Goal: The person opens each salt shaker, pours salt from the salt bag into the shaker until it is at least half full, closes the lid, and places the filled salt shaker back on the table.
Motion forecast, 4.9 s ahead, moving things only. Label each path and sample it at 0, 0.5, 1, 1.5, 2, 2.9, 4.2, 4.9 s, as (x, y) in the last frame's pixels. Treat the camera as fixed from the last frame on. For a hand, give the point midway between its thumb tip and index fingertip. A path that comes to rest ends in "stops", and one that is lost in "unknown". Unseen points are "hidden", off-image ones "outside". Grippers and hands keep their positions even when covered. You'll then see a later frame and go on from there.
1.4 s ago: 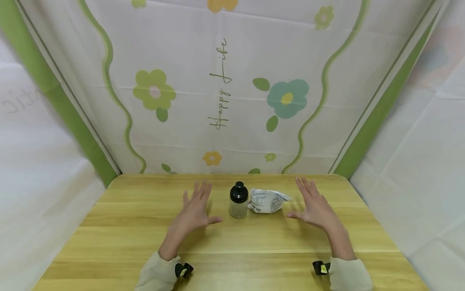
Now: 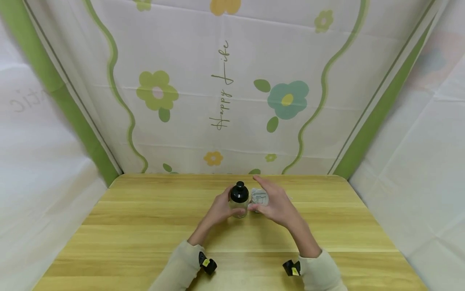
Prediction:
left hand: (242, 199) (240, 202) (237, 202) (236, 205) stops
right hand: (251, 193) (238, 197) (233, 196) (230, 194) stops

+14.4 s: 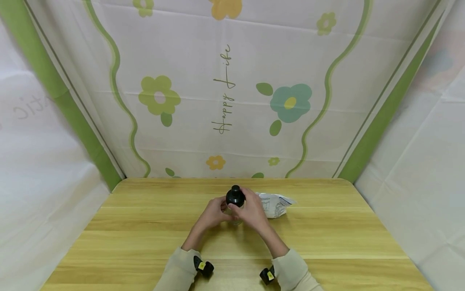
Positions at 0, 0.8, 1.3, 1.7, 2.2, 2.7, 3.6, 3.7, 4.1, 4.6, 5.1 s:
black shaker lid: (235, 196) (235, 197) (238, 200) (239, 204) (244, 209) (248, 216) (251, 228) (251, 229) (252, 235) (252, 238) (252, 240)
right hand: (232, 198) (231, 199) (235, 200) (236, 205) (240, 211) (245, 217) (249, 231) (249, 234) (249, 239) (250, 244) (250, 243)

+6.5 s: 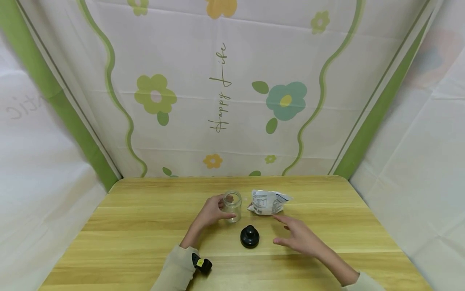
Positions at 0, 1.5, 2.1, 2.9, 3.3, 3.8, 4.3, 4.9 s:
white salt bag: (267, 203) (267, 203) (269, 202) (268, 201) (268, 199) (270, 190) (270, 192) (264, 194)
right hand: (274, 230) (283, 209) (272, 204) (268, 207) (267, 205) (271, 196) (271, 198) (268, 200)

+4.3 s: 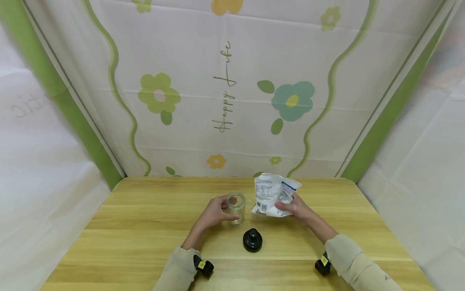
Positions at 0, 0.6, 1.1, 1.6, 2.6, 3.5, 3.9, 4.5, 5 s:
white salt bag: (274, 195) (268, 197) (267, 198) (266, 198) (264, 194) (263, 192) stops
right hand: (275, 201) (272, 203) (274, 203) (273, 201) (272, 198) (272, 197) (272, 196) (271, 193) (270, 193)

